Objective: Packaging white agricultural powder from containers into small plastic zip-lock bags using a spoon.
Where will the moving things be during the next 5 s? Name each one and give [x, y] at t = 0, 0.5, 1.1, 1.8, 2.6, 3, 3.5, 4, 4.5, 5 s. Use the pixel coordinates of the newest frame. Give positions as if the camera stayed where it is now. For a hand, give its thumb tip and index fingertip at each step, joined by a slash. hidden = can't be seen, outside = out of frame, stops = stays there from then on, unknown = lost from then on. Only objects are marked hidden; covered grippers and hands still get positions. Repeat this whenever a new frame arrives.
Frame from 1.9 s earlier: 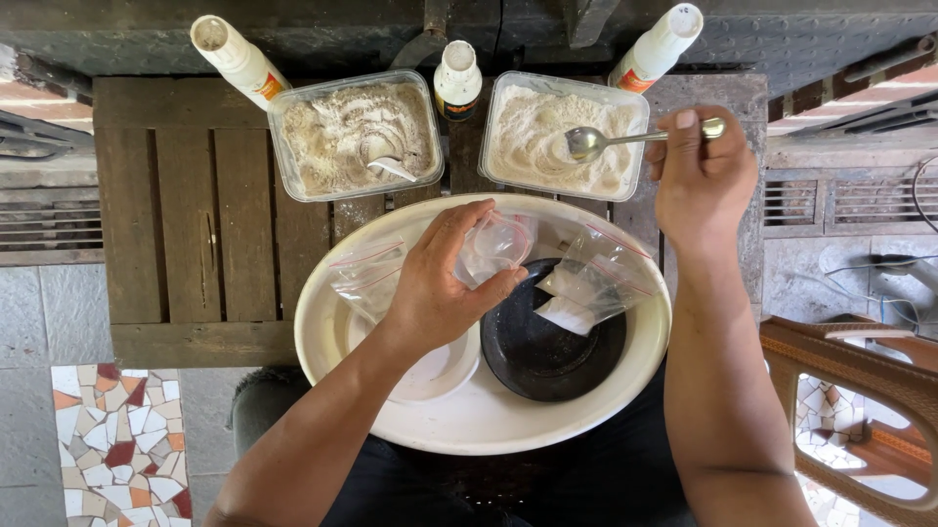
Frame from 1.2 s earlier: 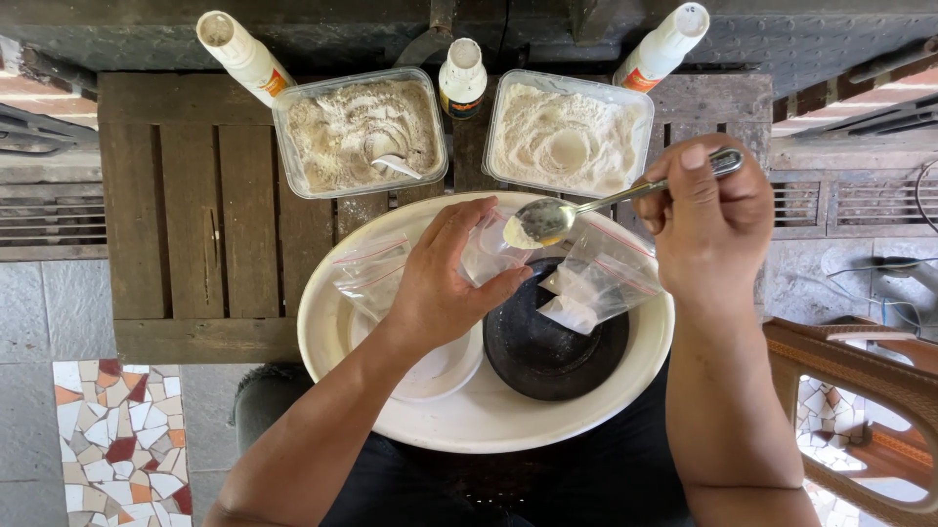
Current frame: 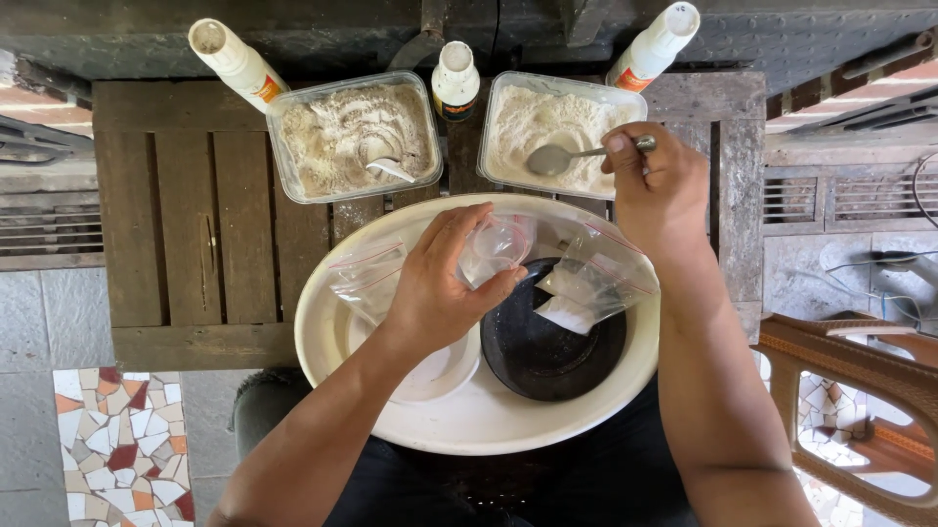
metal spoon: [586, 154] [605, 140] [595, 146] [611, 139] [577, 208] [608, 196] [588, 144] [600, 138] [596, 141] [592, 146]
right hand: [624, 133]/[609, 145] [642, 122]/[626, 135] [629, 126]/[615, 140] [663, 114]/[638, 131] [623, 185]/[602, 209] [663, 174]/[638, 193] [621, 132]/[607, 141] [638, 122]/[620, 136] [628, 125]/[615, 137] [629, 126]/[612, 139]

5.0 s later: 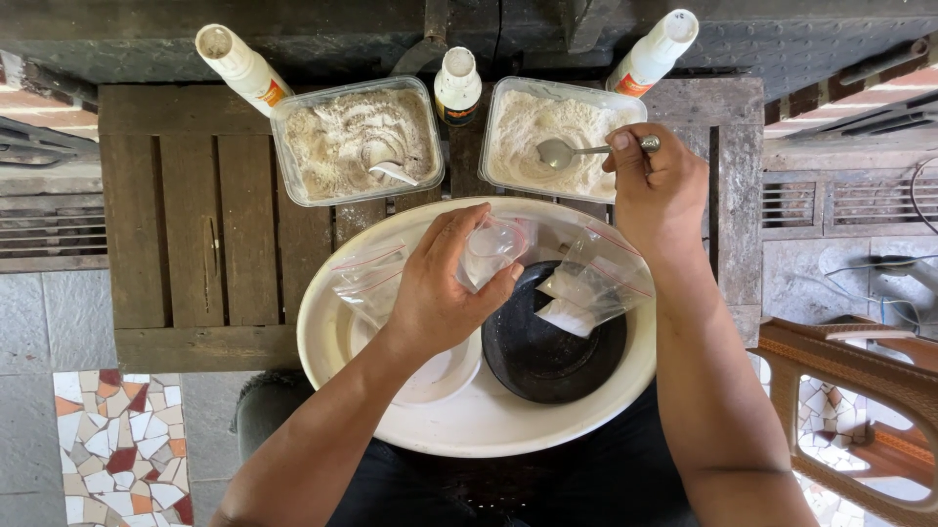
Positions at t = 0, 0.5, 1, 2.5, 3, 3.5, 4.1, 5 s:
metal spoon: [594, 151] [595, 150] [610, 145] [606, 147] [620, 163] [569, 212] [580, 159] [601, 143]
right hand: [631, 131]/[614, 144] [635, 133]/[616, 143] [660, 122]/[635, 137] [658, 126]/[633, 140] [702, 118]/[669, 144] [610, 190]/[589, 210] [623, 144]/[605, 153] [635, 129]/[621, 140]

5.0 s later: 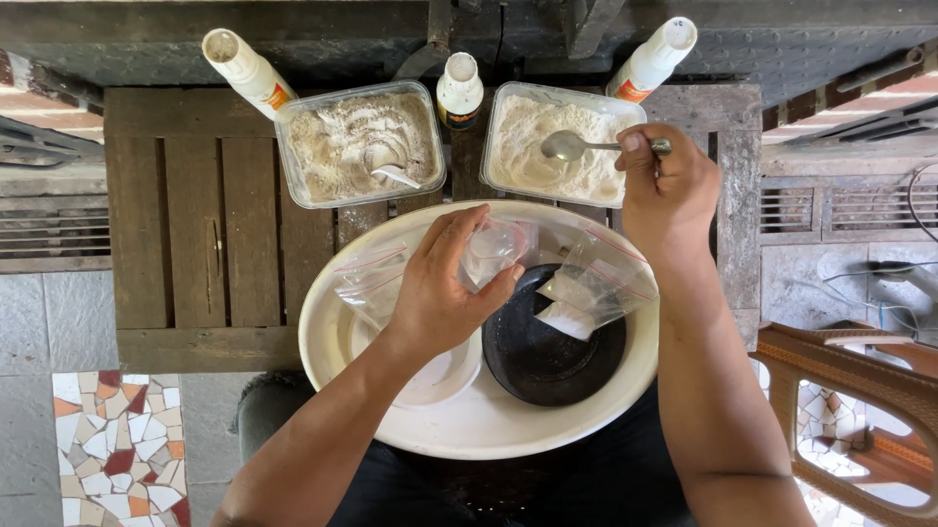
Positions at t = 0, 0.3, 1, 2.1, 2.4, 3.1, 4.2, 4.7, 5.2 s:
metal spoon: [601, 146] [593, 151] [590, 154] [633, 154] [602, 198] [601, 206] [588, 148] [605, 151] [598, 143]
right hand: [635, 133]/[621, 144] [627, 136]/[615, 145] [627, 137]/[609, 150] [704, 121]/[670, 139] [678, 150]/[655, 178] [645, 189]/[626, 208] [626, 138]/[609, 143] [653, 136]/[632, 143] [643, 134]/[623, 139]

